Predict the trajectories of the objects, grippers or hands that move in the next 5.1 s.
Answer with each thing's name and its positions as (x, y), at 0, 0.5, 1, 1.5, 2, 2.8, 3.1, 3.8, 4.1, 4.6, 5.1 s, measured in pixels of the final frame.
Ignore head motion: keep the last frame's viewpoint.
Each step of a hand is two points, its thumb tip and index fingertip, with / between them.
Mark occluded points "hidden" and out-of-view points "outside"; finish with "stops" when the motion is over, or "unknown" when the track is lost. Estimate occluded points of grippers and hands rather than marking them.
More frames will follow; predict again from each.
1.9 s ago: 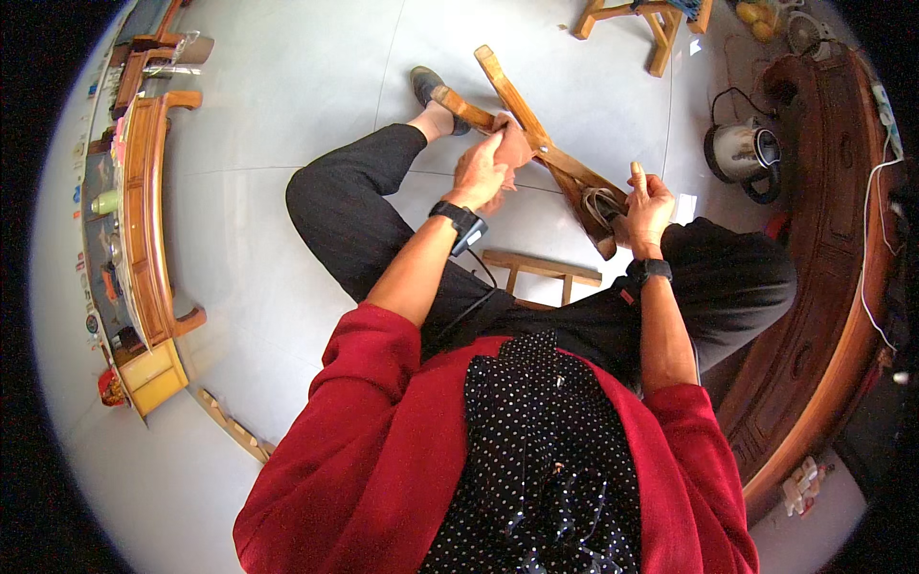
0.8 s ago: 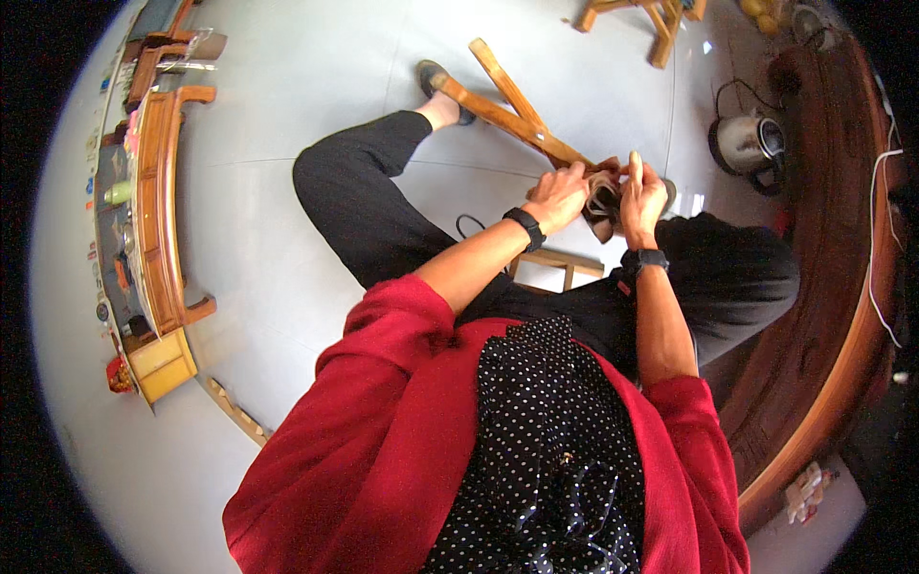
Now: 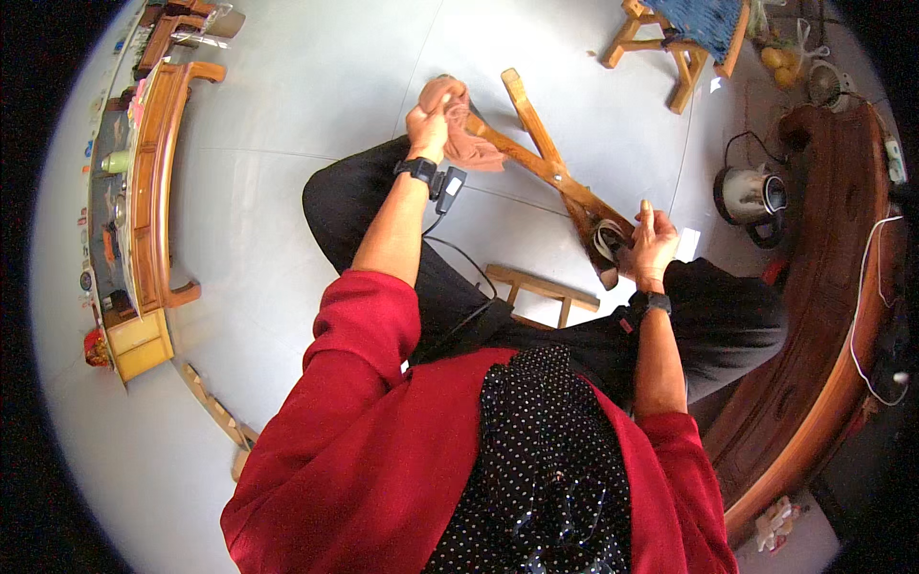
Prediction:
pinkish-brown cloth: (464, 132) (460, 108) (449, 113) (427, 104) (508, 61) (474, 64) (515, 61) (512, 57) (484, 63) stops
left hand: (447, 94)/(444, 103) (469, 106)/(446, 89) (454, 109)/(435, 100) (426, 84)/(410, 80) (514, 74)/(491, 58) (478, 45)/(484, 51) (522, 72)/(501, 56) (512, 68)/(494, 61) (490, 51)/(479, 48) (479, 45)/(471, 47) (482, 53)/(468, 52)

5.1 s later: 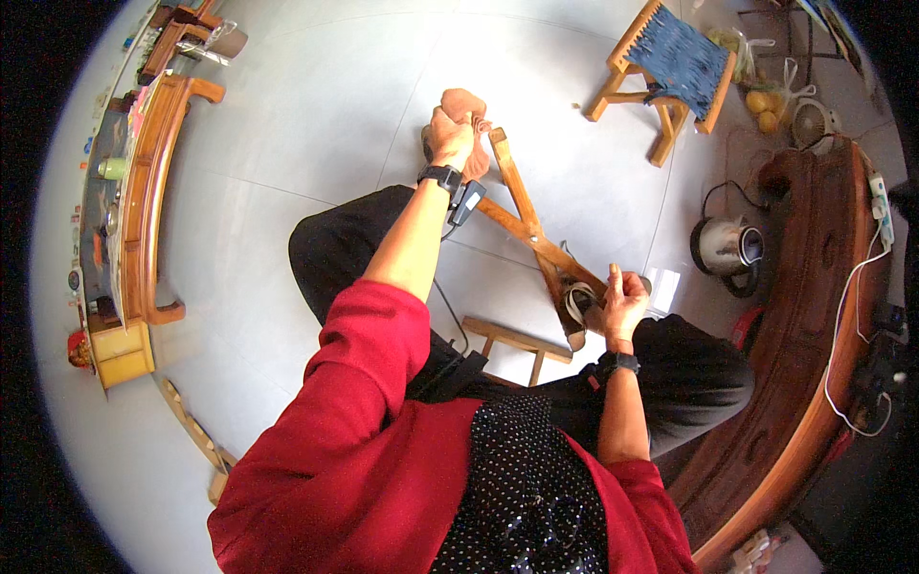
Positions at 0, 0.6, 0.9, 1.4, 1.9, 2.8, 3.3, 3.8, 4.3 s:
wooden folding stool with dark woven seat: (536, 240) (534, 240) (528, 240) (526, 241) (554, 233) (554, 248) stops
pinkish-brown cloth: (467, 121) (465, 145) (488, 236) (527, 318) (561, 296) (529, 215) (518, 208) (511, 206) (521, 210)
left hand: (467, 111)/(454, 108) (458, 120)/(471, 117) (488, 237)/(478, 207) (510, 235)/(503, 217) (471, 201)/(480, 186) (498, 170)/(511, 148) (495, 178)/(500, 164) (499, 169)/(504, 157) (499, 170)/(506, 150)
right hand: (613, 265)/(609, 282) (616, 258)/(614, 272) (639, 267)/(640, 268) (525, 326)/(532, 295) (575, 297)/(587, 285) (523, 182)/(531, 184) (512, 190)/(527, 188) (507, 183)/(523, 184) (524, 176)/(531, 176)

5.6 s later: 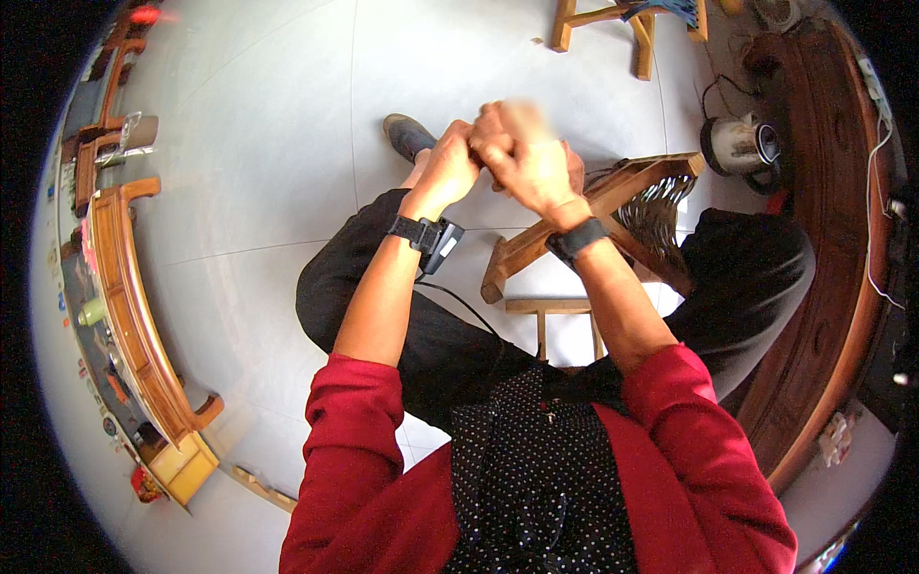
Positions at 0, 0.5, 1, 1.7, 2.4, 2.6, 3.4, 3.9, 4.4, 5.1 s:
pinkish-brown cloth: (520, 143) (513, 160) (498, 174) (508, 174) (503, 181) (493, 179) (571, 186) (540, 193) (561, 182) (533, 211)
left hand: (484, 152)/(483, 136) (486, 149)/(488, 124) (479, 148)/(484, 128) (473, 149)/(480, 127) (474, 147)/(485, 130) (469, 150)/(471, 138) (555, 194)/(573, 171) (520, 198)/(549, 185) (530, 191)/(561, 183) (522, 238)/(536, 213)
right hand: (488, 137)/(496, 120) (530, 122)/(536, 113) (506, 141)/(520, 139) (526, 152)/(528, 145) (508, 153)/(520, 141) (498, 158)/(510, 143) (651, 270)/(671, 252) (658, 254)/(661, 247) (657, 252)/(660, 245) (655, 243)/(655, 237)

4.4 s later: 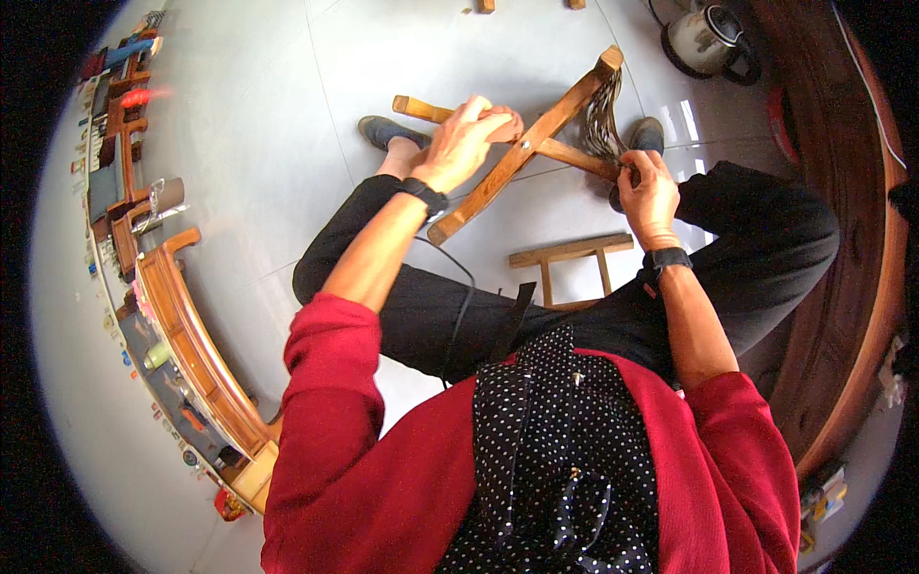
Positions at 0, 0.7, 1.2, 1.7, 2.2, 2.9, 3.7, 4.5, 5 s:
wooden folding stool with dark woven seat: (526, 145) (521, 139) (517, 139) (503, 143) (491, 136) (491, 132) (486, 135) stops
pinkish-brown cloth: (501, 126) (448, 157) (515, 218) (491, 184) (493, 189) (510, 145) (535, 175) (517, 150) (514, 158)
left hand: (475, 143)/(501, 127) (444, 184)/(453, 158) (514, 206)/(467, 172) (494, 185)/(449, 157) (492, 186)/(447, 157) (515, 157)/(501, 135) (520, 175)/(519, 145) (507, 172)/(508, 138) (503, 179)/(499, 148)
right hand: (625, 167)/(625, 158) (617, 158)/(618, 152) (611, 154)/(609, 145) (598, 159)/(585, 154) (576, 164)/(569, 154) (573, 164)/(564, 163) (575, 165)/(563, 164) stops

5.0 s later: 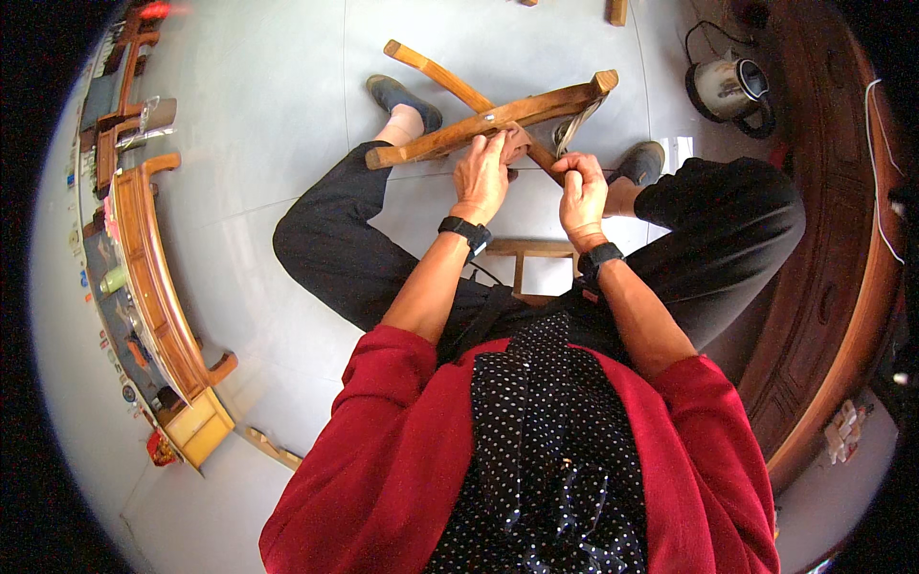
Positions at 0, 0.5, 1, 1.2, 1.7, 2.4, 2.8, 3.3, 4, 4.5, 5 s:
pinkish-brown cloth: (514, 146) (538, 169) (550, 187) (515, 171) (518, 145) (554, 208) (502, 194) (432, 149) (424, 98) (434, 99) (431, 109)
left hand: (498, 163)/(502, 133) (523, 170)/(531, 141) (543, 189)/(556, 165) (508, 154)/(519, 126) (503, 163)/(505, 135) (554, 198)/(559, 174) (496, 198)/(491, 177) (435, 151)/(406, 136) (419, 116)/(410, 88) (424, 119)/(417, 91) (425, 121)/(416, 94)
right hand: (572, 169)/(561, 169) (575, 168)/(564, 165) (569, 170)/(558, 166) (572, 174)/(559, 169) (574, 173)/(560, 168) (572, 170)/(559, 167) (580, 163)/(579, 148) (585, 91)/(589, 84) (567, 170)/(579, 159) (579, 164)/(590, 161) (579, 163)/(590, 162)

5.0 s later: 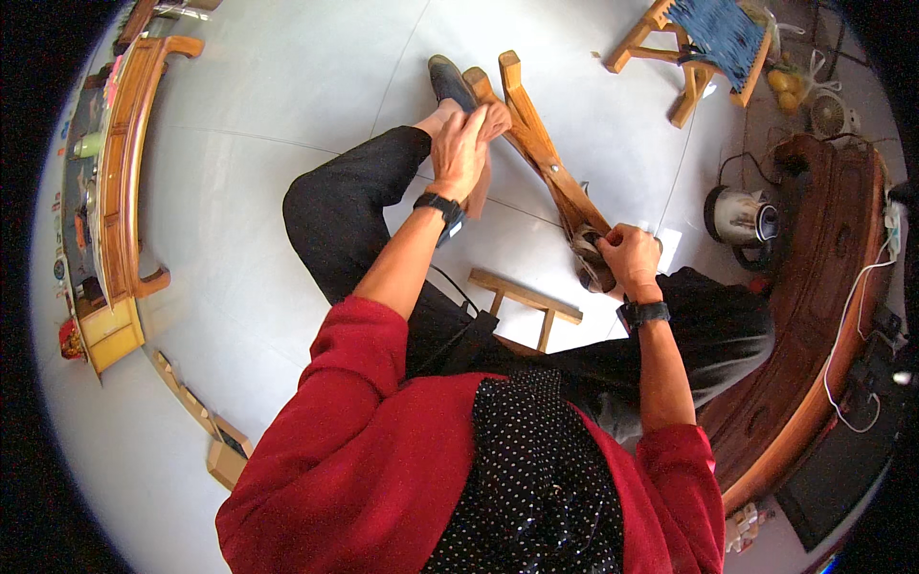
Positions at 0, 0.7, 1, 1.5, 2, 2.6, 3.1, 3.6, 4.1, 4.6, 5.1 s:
pinkish-brown cloth: (491, 129) (501, 112) (490, 131) (516, 134) (509, 112) (506, 110) (547, 183) (529, 176) (541, 266) (565, 185) (557, 188)
left hand: (479, 137)/(485, 109) (482, 132)/(491, 98) (485, 147)/(478, 115) (520, 153)/(519, 124) (504, 129)/(508, 101) (510, 134)/(495, 104) (547, 180)/(539, 164) (540, 148)/(534, 156) (554, 242)/(549, 225) (547, 207)/(561, 179) (534, 200)/(556, 171)

